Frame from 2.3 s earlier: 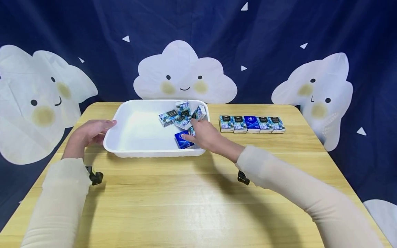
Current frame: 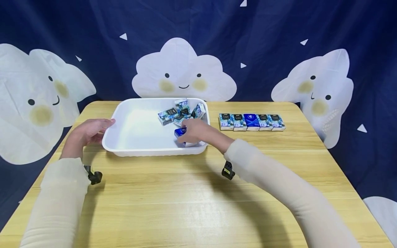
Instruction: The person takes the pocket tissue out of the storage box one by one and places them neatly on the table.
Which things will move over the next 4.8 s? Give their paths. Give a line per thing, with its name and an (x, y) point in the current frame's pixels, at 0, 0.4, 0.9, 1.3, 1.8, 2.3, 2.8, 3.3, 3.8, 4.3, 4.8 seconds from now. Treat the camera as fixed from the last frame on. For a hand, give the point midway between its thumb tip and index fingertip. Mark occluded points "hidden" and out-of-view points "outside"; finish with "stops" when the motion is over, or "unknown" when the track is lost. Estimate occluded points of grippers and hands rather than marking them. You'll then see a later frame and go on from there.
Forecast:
dark blue pocket tissue pack: (182, 134) (192, 121) (215, 117) (222, 128) (222, 137) stops
right hand: (178, 133) (189, 121) (212, 116) (220, 127) (220, 136) (220, 134) (226, 142) (225, 140) stops

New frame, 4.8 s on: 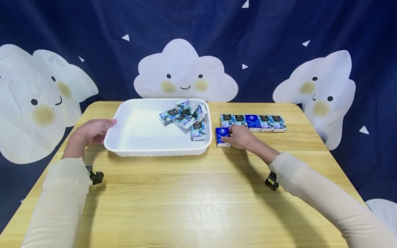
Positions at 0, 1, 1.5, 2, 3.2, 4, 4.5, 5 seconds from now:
light blue floral pocket tissue pack: (185, 121) (185, 121) (185, 121) (185, 121) (183, 120) (186, 119) (192, 118) (213, 112)
right hand: (226, 139) (211, 118) (193, 117) (183, 119) (183, 121) (187, 123) (194, 120) (216, 114)

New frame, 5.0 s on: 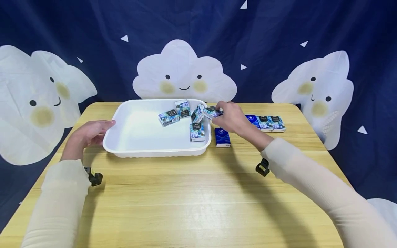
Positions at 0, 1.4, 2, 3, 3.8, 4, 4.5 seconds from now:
light blue floral pocket tissue pack: (212, 113) (239, 137) (238, 140) (236, 138) stops
right hand: (215, 115) (238, 139) (236, 142) (235, 136) stops

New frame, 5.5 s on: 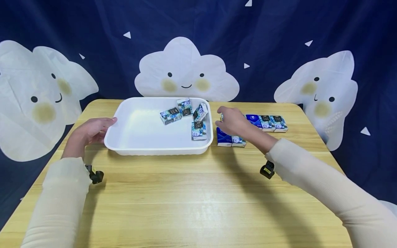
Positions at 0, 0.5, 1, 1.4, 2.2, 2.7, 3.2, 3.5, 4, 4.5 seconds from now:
light blue floral pocket tissue pack: (199, 130) (199, 130) (199, 130) hidden hidden (189, 131) (189, 132) (189, 132) (188, 129) (193, 120)
right hand: (216, 117) (198, 121) (192, 125) (192, 130) (190, 130) (191, 133) (189, 134) (189, 132) (187, 131) (193, 120)

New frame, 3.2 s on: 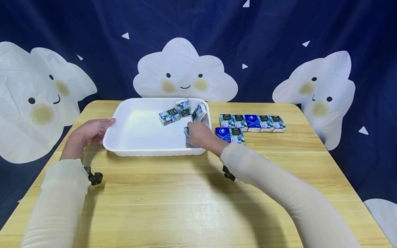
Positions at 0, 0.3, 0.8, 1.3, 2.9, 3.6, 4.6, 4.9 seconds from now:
light blue floral pocket tissue pack: (188, 132) (188, 132) (187, 130) (192, 120) (245, 124) (251, 134) (251, 140) (250, 139)
right hand: (187, 135) (188, 132) (186, 132) (191, 120) (245, 123) (251, 134) (251, 140) (249, 141)

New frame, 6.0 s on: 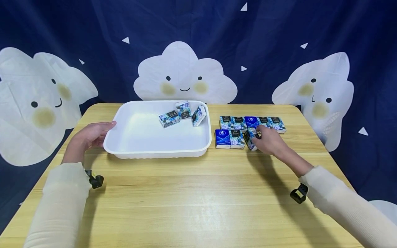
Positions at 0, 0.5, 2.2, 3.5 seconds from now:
right hand: (255, 134) (259, 136) (252, 135) (248, 123)

